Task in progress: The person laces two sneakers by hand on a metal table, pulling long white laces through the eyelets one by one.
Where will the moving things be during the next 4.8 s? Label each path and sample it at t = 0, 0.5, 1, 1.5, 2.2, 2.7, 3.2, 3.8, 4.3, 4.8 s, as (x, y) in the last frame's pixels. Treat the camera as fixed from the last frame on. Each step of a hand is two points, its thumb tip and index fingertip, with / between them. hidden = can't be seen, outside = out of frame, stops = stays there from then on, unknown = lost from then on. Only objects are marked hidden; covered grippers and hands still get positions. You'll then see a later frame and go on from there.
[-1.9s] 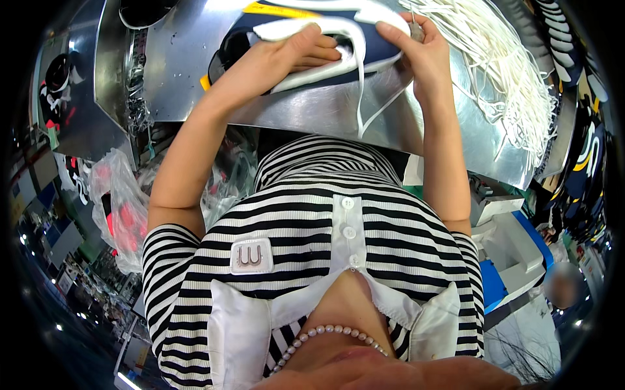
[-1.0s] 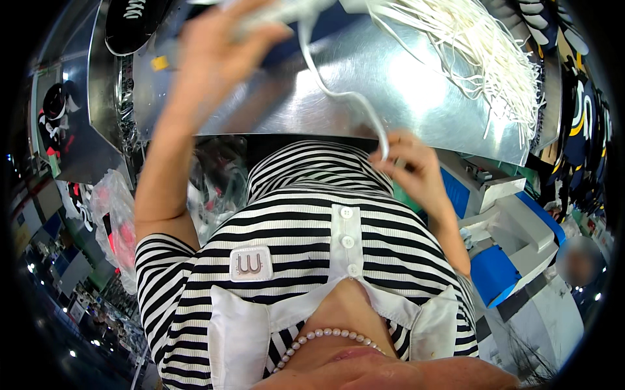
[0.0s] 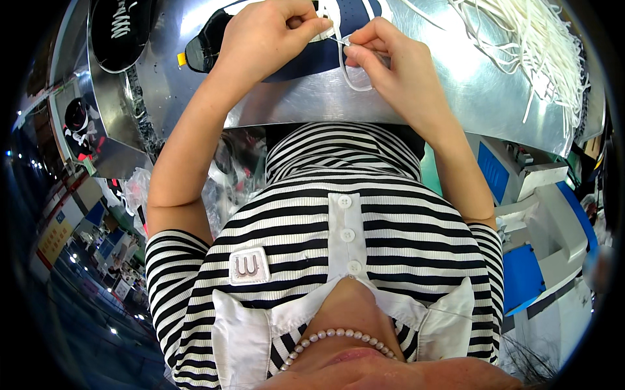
navy, white and yellow sneaker upper: (293, 39) (292, 52) (226, 63) (214, 55) (243, 58) (287, 55) (255, 41) (247, 31) (279, 27) (280, 38)
white shoelace: (344, 60) (323, 32) (326, 94) (308, 87) (308, 81) (201, 46) (295, 31) (300, 61) (330, 34) (328, 57)
small lacing hook tool: (359, 49) (418, 39) (486, 39) (394, 3) (389, 16) (430, 27) (378, 20) (373, 14) (367, 7) (349, 18)
left hand: (327, 26)/(304, 30) (315, 48)/(321, 31) (284, 75)/(294, 62) (309, 26)/(313, 30) (280, 25)/(280, 20) (87, 110)/(85, 110) (252, 32)/(255, 26) (275, 120)/(283, 117) (282, 20)/(276, 5) (309, 16)/(299, 30)
right hand: (349, 48)/(357, 44) (333, 40)/(343, 27) (423, 37)/(431, 28) (348, 9)/outside (349, 20)/(365, 13) (399, 21)/(406, 15) (349, 20)/(371, 13) outside (332, 14)/(331, 10) (319, 25)/(337, 0)

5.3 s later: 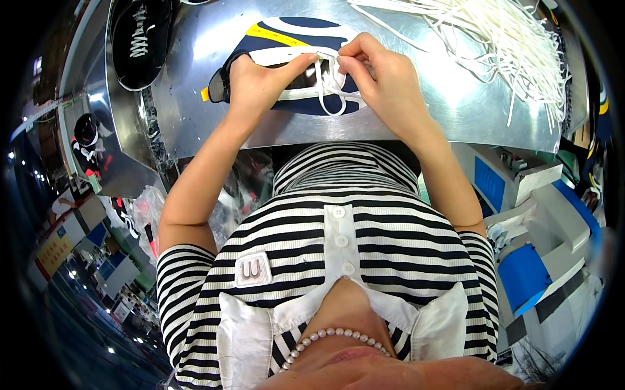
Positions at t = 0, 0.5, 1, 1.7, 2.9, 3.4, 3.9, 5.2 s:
navy, white and yellow sneaker upper: (293, 66) (288, 65) (293, 68) (298, 77) (300, 79) (295, 80) (298, 80) (300, 102)
white shoelace: (328, 86) (318, 85) (341, 83) (339, 78) (346, 68) (331, 65) (326, 71) (329, 102)
small lacing hook tool: (355, 58) hidden hidden hidden (335, 99) (328, 94) hidden (342, 64)
left hand: (312, 59)/(299, 57) (306, 69)/(308, 81) (311, 67)/(311, 64) (321, 60)/(315, 48) (308, 95)/(296, 83) (313, 105)/(306, 94) (328, 109)/(324, 103) (316, 103)/(291, 65)
right hand: (341, 60)/(346, 58) (319, 61)/(327, 47) (338, 34)/(338, 32) (326, 33)/(329, 33) (337, 105)/(341, 99) (325, 94)/(338, 87) (333, 85)/(340, 85) (317, 74)/(317, 70)

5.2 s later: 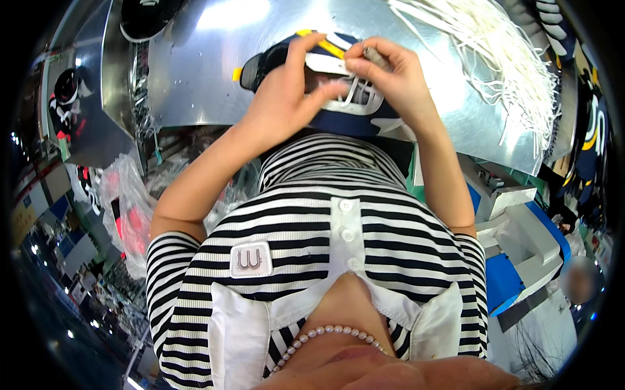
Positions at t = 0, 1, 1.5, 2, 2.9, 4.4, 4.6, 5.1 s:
navy, white and yellow sneaker upper: (327, 83) (318, 85) (330, 67) (337, 62) (333, 34) (332, 47) (332, 53) (335, 58)
white shoelace: (354, 90) (349, 88) (361, 61) (354, 63) (365, 68) (361, 43) (361, 48) (353, 84)
small lacing hook tool: (376, 57) (355, 73) (423, 65) (399, 71) (371, 128) (366, 73) (360, 73) hidden
left hand: (341, 88)/(323, 45) (335, 73)/(333, 42) (324, 49)/(327, 19) (318, 68)/(318, 39) (346, 56)/(348, 42) (350, 68)/(343, 54) (347, 74)/(344, 63) (339, 78)/(345, 73)
right hand: (350, 60)/(349, 56) (357, 75)/(367, 69) (401, 69)/(407, 54) (391, 73)/(397, 63) (354, 127)/(352, 121) (365, 71)/(371, 72) (356, 71)/(366, 69) (363, 68)/(357, 52)

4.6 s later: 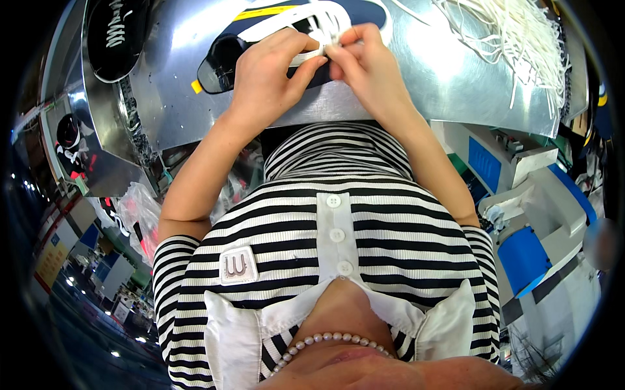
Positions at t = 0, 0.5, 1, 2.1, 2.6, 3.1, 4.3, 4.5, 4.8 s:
navy, white and yellow sneaker upper: (295, 44) (295, 50) (303, 49) (292, 61) (298, 61) (293, 63) (294, 56) stops
white shoelace: (327, 29) (323, 72) (345, 51) (319, 64) (327, 54) (320, 58) (318, 47) (309, 47) (312, 46)
small lacing hook tool: (334, 57) hidden hidden hidden (367, 18) (349, 22) (353, 73) (352, 58) (345, 63)
left hand: (318, 62)/(311, 51) (310, 68)/(312, 63) (321, 82)/(325, 63) (309, 48)/(298, 19) (296, 42)/(279, 10) (300, 62)/(293, 14) (291, 79)/(285, 61) (298, 78)/(288, 60) (307, 71)/(291, 56)
right hand: (329, 56)/(341, 50) (333, 51)/(323, 36) unknown

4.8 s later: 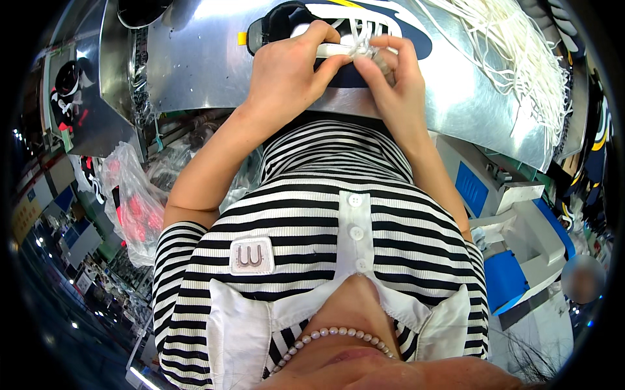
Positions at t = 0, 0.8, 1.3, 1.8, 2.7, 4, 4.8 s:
navy, white and yellow sneaker upper: (337, 41) (343, 40) (342, 51) (343, 61) outside stops
white shoelace: (359, 37) (368, 41) (375, 62) (373, 68) outside stops
navy, white and yellow sneaker upper: hidden hidden hidden hidden (245, 34) (275, 12) (306, 8)
white shoelace: hidden hidden hidden hidden hidden (385, 82) (361, 22)
small lacing hook tool: (381, 62) (368, 70) (430, 60) (418, 40) (379, 11) hidden (384, 7)
left hand: (342, 61)/(330, 43) (346, 66)/(344, 45) (350, 82)/(353, 67) (338, 98)/(341, 72) (192, 31)/(205, 10) (374, 60)/(379, 35) outside/(351, 6)
right hand: (361, 60)/(368, 53) (366, 71)/(375, 74) (409, 58)/(411, 53) (401, 33)/(405, 31) (365, 8)/(370, 3) (383, 100)/(375, 87) outside

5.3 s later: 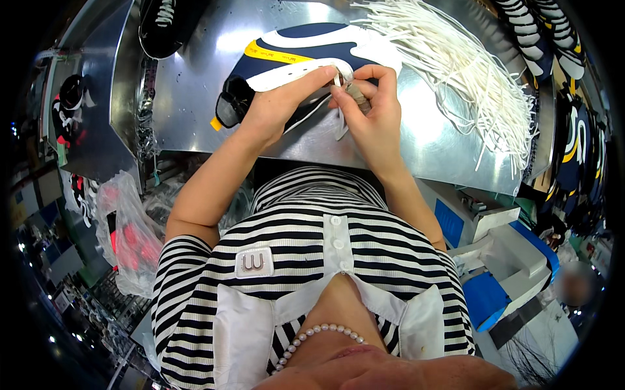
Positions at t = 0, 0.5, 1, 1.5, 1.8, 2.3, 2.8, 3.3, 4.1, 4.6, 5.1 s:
navy, white and yellow sneaker upper: (303, 70) (302, 77) (287, 97) (299, 73) (296, 74) (244, 6) (305, 87) (304, 82) (304, 80) (310, 79) (300, 95)
white shoelace: (341, 107) (326, 109) (318, 121) (337, 98) (341, 95) (327, 67) (354, 82) (347, 69) (348, 61) (353, 57) (346, 116)
small lacing hook tool: (356, 96) (361, 93) (378, 74) (392, 58) (357, 90) (367, 86) (379, 82) (366, 89) (347, 100) (345, 92) (446, 98)
left hand: (326, 72)/(332, 67) (329, 85)/(332, 77) (317, 101)/(318, 89) (312, 99)/(306, 78) (308, 103)/(307, 87) (263, 42)/(255, 22) (315, 101)/(312, 81) (338, 84)/(322, 87) (338, 82)/(320, 83) (333, 101)/(340, 84) (304, 128)/(314, 122)
right hand: (333, 91)/(356, 78) (353, 91)/(353, 91) (331, 89)/(337, 82) (363, 58)/(376, 50) (331, 82)/(338, 88) (356, 194)/(360, 188) (354, 79)/(354, 74) (360, 63)/(360, 61) (347, 101)/(350, 102) (343, 92)/(353, 87) (413, 95)/(418, 90)

